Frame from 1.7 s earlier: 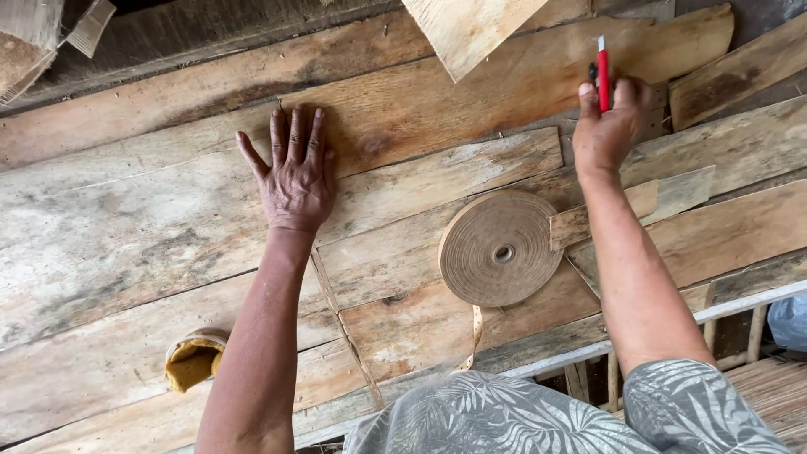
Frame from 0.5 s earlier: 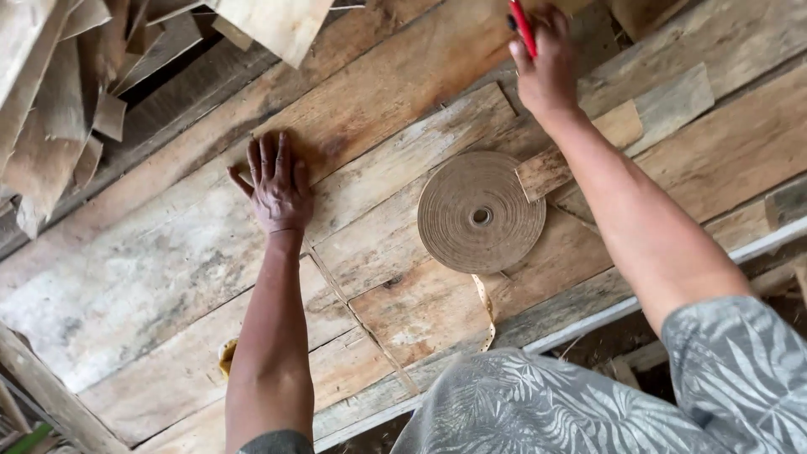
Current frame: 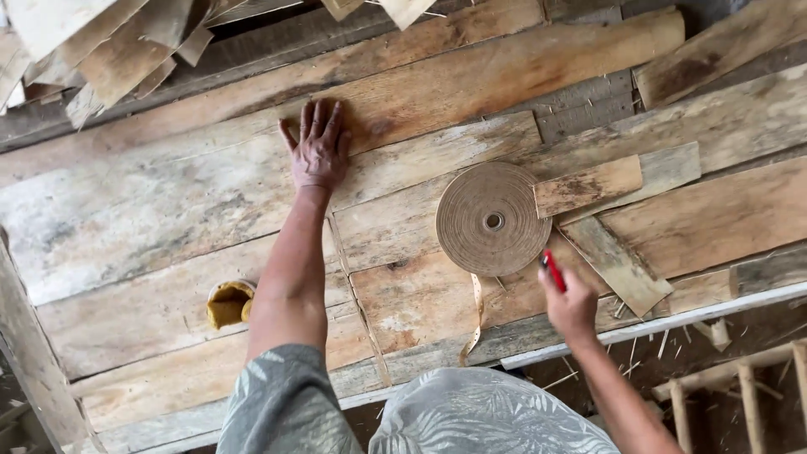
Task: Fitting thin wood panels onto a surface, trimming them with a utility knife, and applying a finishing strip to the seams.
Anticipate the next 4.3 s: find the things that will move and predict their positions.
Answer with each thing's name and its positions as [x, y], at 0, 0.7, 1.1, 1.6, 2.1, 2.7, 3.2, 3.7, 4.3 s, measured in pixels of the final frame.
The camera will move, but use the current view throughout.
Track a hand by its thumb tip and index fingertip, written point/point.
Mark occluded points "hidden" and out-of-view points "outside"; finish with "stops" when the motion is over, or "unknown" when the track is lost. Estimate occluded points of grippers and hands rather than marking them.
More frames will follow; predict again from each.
red utility knife: [554, 271] [530, 303] [526, 300] [529, 309] [540, 295] [552, 300] [541, 330] hidden hidden
roll of brown paper tape: [493, 219] [493, 219] [493, 219] [493, 219] [493, 219] [493, 219] [481, 237] [436, 251] [463, 212]
left hand: [353, 132]/[342, 101] [346, 141]/[342, 109] [326, 118]/[323, 100] [327, 200]/[321, 185] [487, 314]/[468, 308] [436, 325]/[435, 321] [380, 353]/[381, 346] [270, 301]/[271, 295] [335, 144]/[339, 145]
right hand: [541, 276]/[548, 284] [531, 322]/[542, 306] [528, 317]/[538, 296] [528, 318]/[537, 303] [541, 309]/[547, 297] [553, 311]/[557, 293] [492, 309]/[497, 286] [338, 297]/[337, 292] [341, 163]/[341, 168]

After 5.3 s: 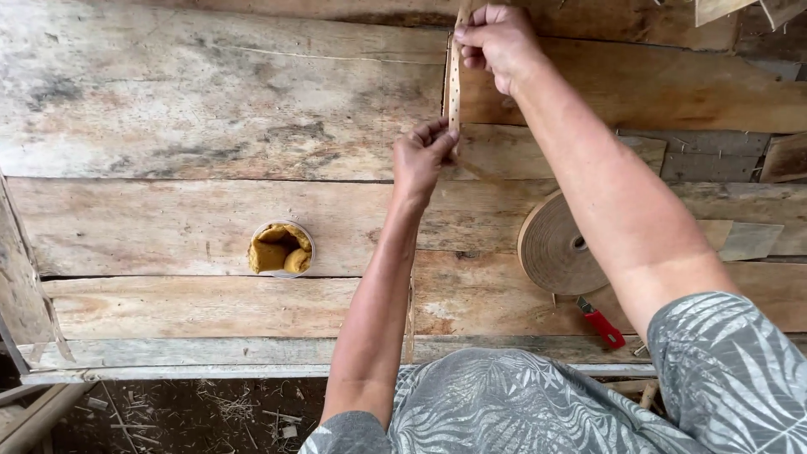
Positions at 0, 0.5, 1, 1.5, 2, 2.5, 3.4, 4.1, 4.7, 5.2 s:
long strip of perforated brown tape: hidden hidden hidden hidden hidden hidden hidden [570, 201] [630, 271] [571, 417]
left hand: [456, 135]/[452, 121] [454, 161]/[455, 166] [496, 198]/[497, 194] [474, 197]/[474, 204] [444, 189]/[445, 192] [440, 190]/[444, 194] [476, 216]/[479, 212] [526, 267]/[522, 267] [545, 296]/[555, 285] [585, 443]/[584, 384]

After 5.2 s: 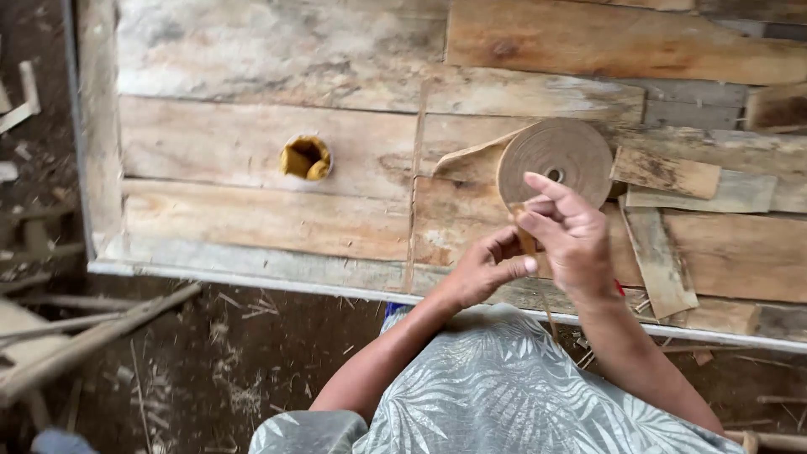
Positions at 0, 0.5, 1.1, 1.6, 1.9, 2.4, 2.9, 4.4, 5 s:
long strip of perforated brown tape: [532, 252] [337, 236] [266, 195] [282, 193] [287, 188] [288, 182] [314, 106] [451, 61] [469, 37]
left hand: [542, 270]/[545, 228] [339, 234]/[345, 211] [286, 161]/[262, 136] [300, 160]/[296, 127] [303, 158]/[302, 127] [308, 151]/[304, 132] [304, 150]/[302, 130] [435, 129]/[445, 132] [451, 114]/[453, 118]
right hand: [524, 215]/[533, 178] [354, 190]/[352, 177] [318, 156]/[319, 154] [310, 149]/[311, 150] [313, 146]/[315, 149] [310, 137]/[314, 143] [327, 62]/[332, 72] outside outside

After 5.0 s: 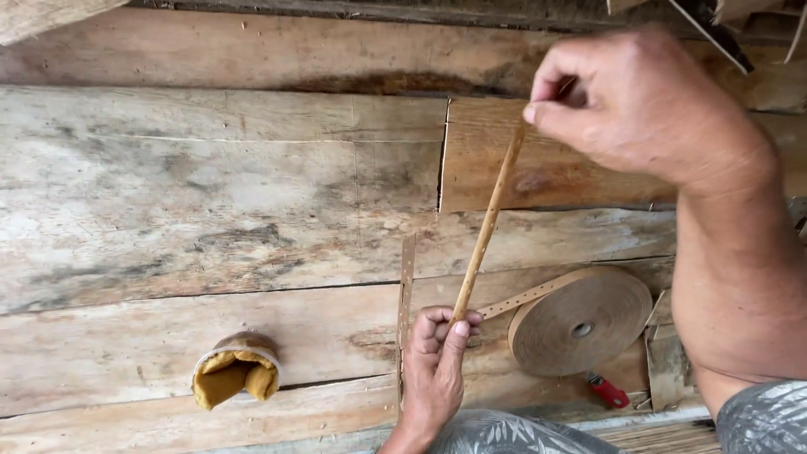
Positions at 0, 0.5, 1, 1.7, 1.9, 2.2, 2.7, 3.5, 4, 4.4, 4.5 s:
long strip of perforated brown tape: [490, 217] [446, 180] [445, 176] [445, 173] [441, 172] [438, 178] [433, 177] [432, 176] [432, 188] [431, 215] [432, 218]
left hand: [461, 323]/[462, 318] [439, 289]/[432, 271] [439, 282]/[429, 276] [441, 280]/[430, 276] [440, 280]/[430, 277] [437, 280]/[428, 276] [431, 276]/[422, 273] [419, 284]/[412, 268] [433, 170]/[440, 118] stops
right hand: [528, 110]/[537, 108] [464, 62]/[479, 62] [451, 53]/[471, 61] [465, 98]/[450, 66] [455, 138]/[438, 81] [424, 157]/[436, 88] [425, 182]/[435, 111] [413, 193]/[438, 111] [409, 203]/[439, 111] [453, 218]/[472, 175] [460, 231]/[476, 205]

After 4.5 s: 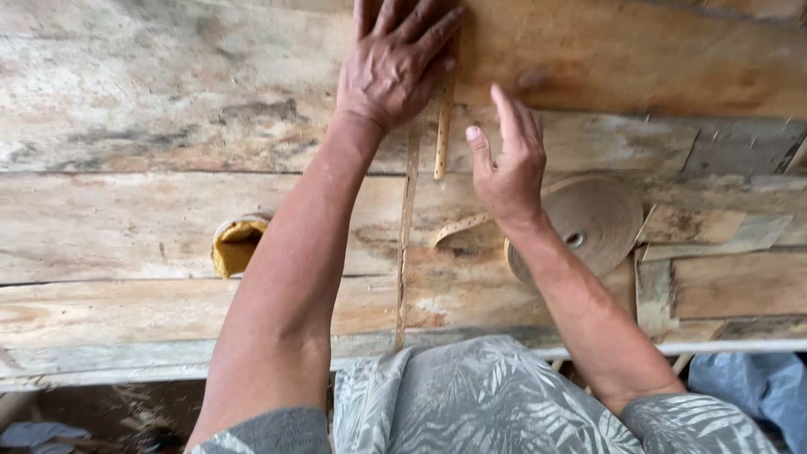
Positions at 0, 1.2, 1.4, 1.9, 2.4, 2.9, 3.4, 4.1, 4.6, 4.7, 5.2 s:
long strip of perforated brown tape: [445, 113] [427, 94] [426, 94] [437, 101] [438, 99] [437, 107] [438, 102] [438, 84] [436, 59] [439, 59] [444, 44]
left hand: [453, 59]/[460, 11] [451, 49]/[462, 9] [462, 69]/[461, 12] [459, 77]/[467, 10] [456, 114]/[469, 25] [450, 115]/[454, 39] [445, 125]/[456, 27] [446, 72]/outside [443, 66]/[458, 3] [443, 65]/[457, 6] [454, 76]/[456, 10]
right hand: [470, 125]/[487, 95] [450, 163]/[453, 164] [438, 162]/[442, 164] [428, 155]/[441, 166] [431, 154]/[449, 168] [431, 161]/[451, 173] [437, 177]/[453, 170] [388, 202]/[419, 151] [412, 145]/[440, 97] [421, 138]/[443, 89] [457, 70]/[475, 13]

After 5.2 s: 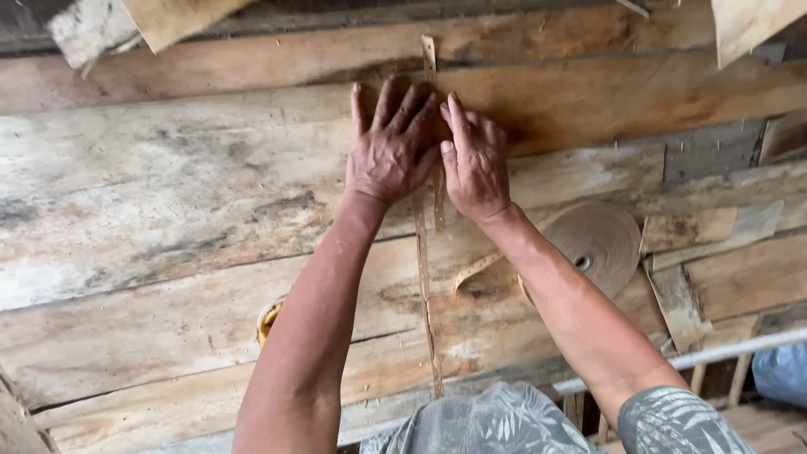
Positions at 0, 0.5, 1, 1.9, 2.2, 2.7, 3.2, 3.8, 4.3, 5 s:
red utility knife: [629, 329] [629, 329] [629, 329] [629, 329] [629, 329] [617, 320] [648, 348] [500, 295] [485, 287] [510, 317]
long strip of perforated brown tape: [436, 132] [426, 135] [429, 162] [492, 243] stops
left hand: [445, 143]/[436, 94] [441, 148]/[433, 94] [435, 133]/[433, 93] [451, 172]/[450, 113] [455, 220]/[459, 195] [458, 283]/[453, 276] [436, 289]/[433, 281] [459, 280]/[452, 277] [459, 277]/[449, 274] [456, 303]/[442, 298]
right hand: [448, 139]/[453, 95] [428, 79]/[430, 27] [429, 140]/[430, 90] [520, 347]/[541, 316] [602, 351]/[633, 335] [605, 338]/[626, 316] [639, 357]/[644, 340] [502, 311]/[497, 286] [493, 306]/[490, 279] [500, 329]/[504, 302]

